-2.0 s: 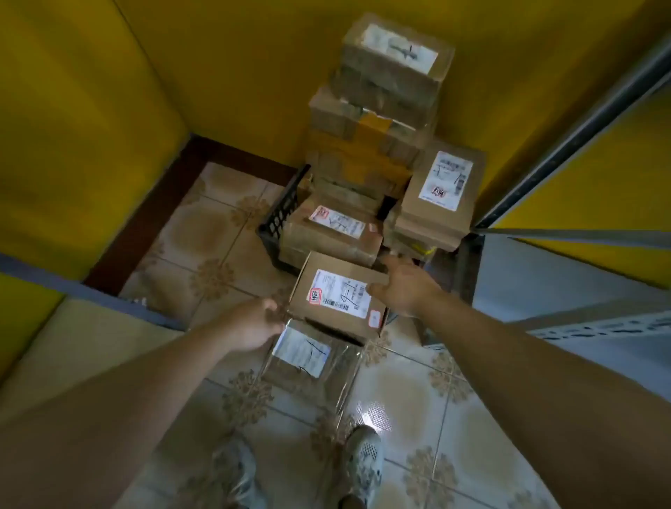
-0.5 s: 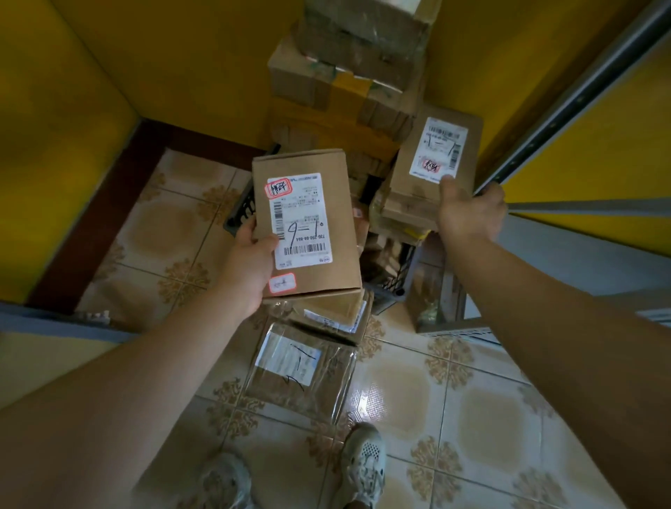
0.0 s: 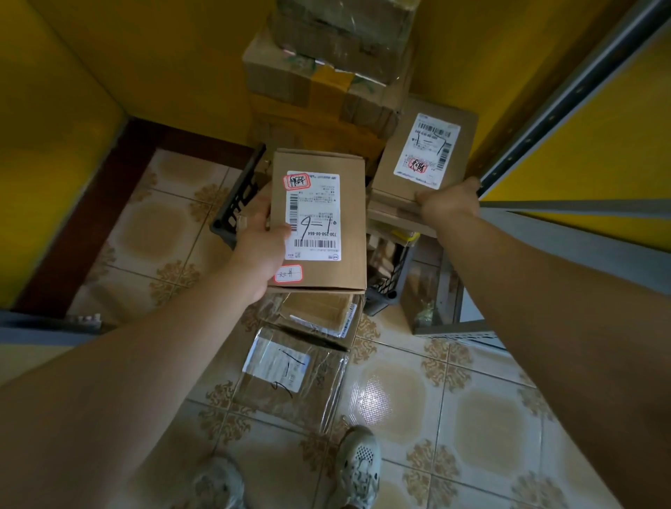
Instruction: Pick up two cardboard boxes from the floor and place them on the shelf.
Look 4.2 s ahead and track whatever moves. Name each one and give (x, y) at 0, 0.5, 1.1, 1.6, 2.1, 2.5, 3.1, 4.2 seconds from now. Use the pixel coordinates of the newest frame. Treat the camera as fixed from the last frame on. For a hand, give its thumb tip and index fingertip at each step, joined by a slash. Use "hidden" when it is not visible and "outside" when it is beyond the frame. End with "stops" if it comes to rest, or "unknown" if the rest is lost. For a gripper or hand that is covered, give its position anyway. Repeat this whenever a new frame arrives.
flat cardboard box marked 9-7: (318, 220) (315, 212) (296, 206) outside hidden hidden hidden hidden
flat cardboard box marked 1-7: (425, 154) (426, 157) (463, 127) hidden hidden hidden hidden hidden
left hand: (285, 226)/(284, 200) (300, 226)/(289, 196) (269, 221)/(266, 203) unknown
right hand: (420, 191)/(461, 186) (418, 190)/(441, 198) (443, 187)/(477, 185) unknown

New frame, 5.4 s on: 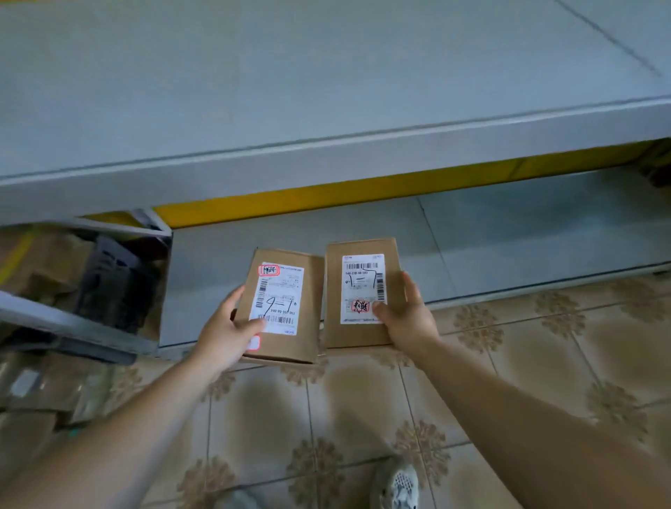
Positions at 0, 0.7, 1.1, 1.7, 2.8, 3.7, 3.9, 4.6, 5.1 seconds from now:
flat cardboard box marked 9-7: (282, 305) (249, 292) (253, 292) (222, 264) (205, 236) stops
flat cardboard box marked 1-7: (363, 292) (301, 289) (299, 290) (289, 278) (278, 266) (366, 275) (405, 278) (463, 236) (461, 214)
left hand: (262, 323)/(251, 285) (237, 306)/(229, 291) (270, 314)/(241, 287) (219, 286)/(215, 268) (226, 256)/(212, 238) (322, 295)/(313, 272) (350, 292)/(341, 269) (414, 270)/(403, 249) (417, 271)/(402, 249)
right hand: (377, 301)/(399, 268) (311, 290)/(325, 271) (299, 296)/(314, 273) (280, 295)/(296, 270) (273, 291)/(286, 269) (350, 302)/(373, 277) (377, 297)/(407, 280) (439, 251)/(465, 233) (436, 226)/(456, 209)

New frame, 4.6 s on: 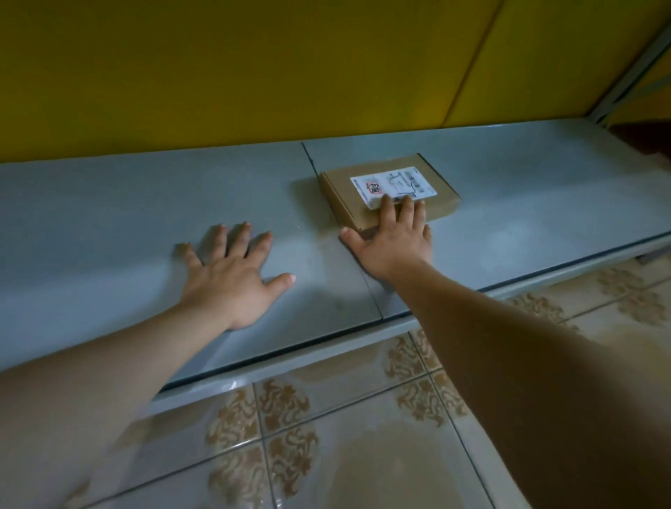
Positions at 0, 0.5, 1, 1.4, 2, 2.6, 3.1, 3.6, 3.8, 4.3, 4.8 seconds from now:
flat cardboard box marked 1-7: (389, 192) (381, 159) (378, 147) (377, 144) (377, 144) (377, 144) (377, 144) (377, 144) hidden hidden hidden
left hand: (292, 268)/(270, 227) (297, 269)/(268, 228) (295, 269)/(268, 227) (294, 271)/(269, 228) (256, 314)/(244, 252) unknown
right hand: (345, 226)/(392, 191) (337, 182)/(373, 154) (332, 168)/(368, 142) (333, 188)/(371, 154) (366, 298)/(411, 255) unknown

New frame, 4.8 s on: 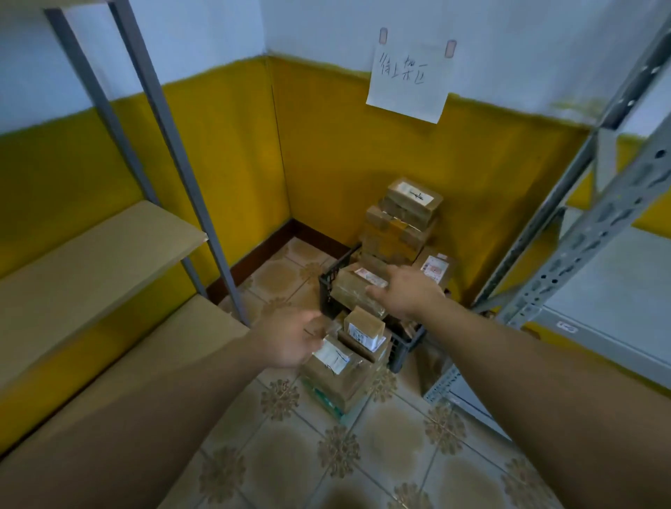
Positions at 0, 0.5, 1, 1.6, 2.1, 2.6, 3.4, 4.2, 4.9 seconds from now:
small cardboard box marked 1-6: (365, 327) (365, 327) (357, 326) (357, 289) (383, 270) (385, 263) (359, 189) outside outside
flat cardboard box with pink stickers: (433, 270) (433, 270) (433, 270) (433, 270) (431, 273) (436, 263) (437, 197) outside outside
left hand: (323, 338)/(318, 307) (326, 306)/(321, 302) (334, 334)/(328, 328) (354, 286)/(347, 285) (379, 267)/(375, 263) (383, 257)/(377, 252) (337, 183)/(347, 167) outside outside
right hand: (365, 284)/(383, 268) (360, 286)/(371, 281) (356, 333)/(361, 309) (367, 277)/(371, 273) (423, 274)/(450, 276) (430, 271)/(453, 264) (436, 217)/(489, 204) outside unknown

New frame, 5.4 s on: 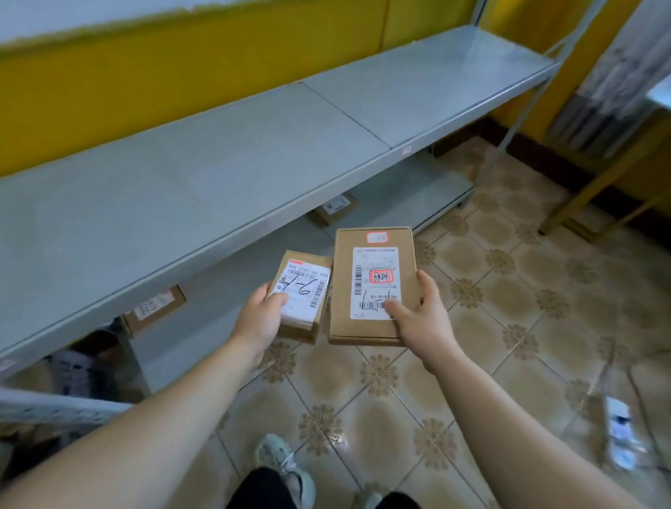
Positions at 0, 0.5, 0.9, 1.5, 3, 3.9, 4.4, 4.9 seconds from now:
small cardboard box marked 1-6: (300, 292) (266, 290) (255, 293) (250, 287) (215, 263) stops
flat cardboard box with pink stickers: (373, 284) (311, 265) (289, 276) (286, 284) (317, 264) (368, 235) stops
left hand: (285, 297)/(294, 282) (263, 286)/(267, 281) (254, 295)/(257, 292) (272, 292)/(253, 279) (282, 283)/(272, 273) (330, 261)/(320, 248) stops
right hand: (388, 299)/(419, 266) (319, 268)/(331, 248) (296, 280)/(300, 265) (288, 297)/(284, 279) (309, 281)/(320, 261) (351, 242)/(363, 234) stops

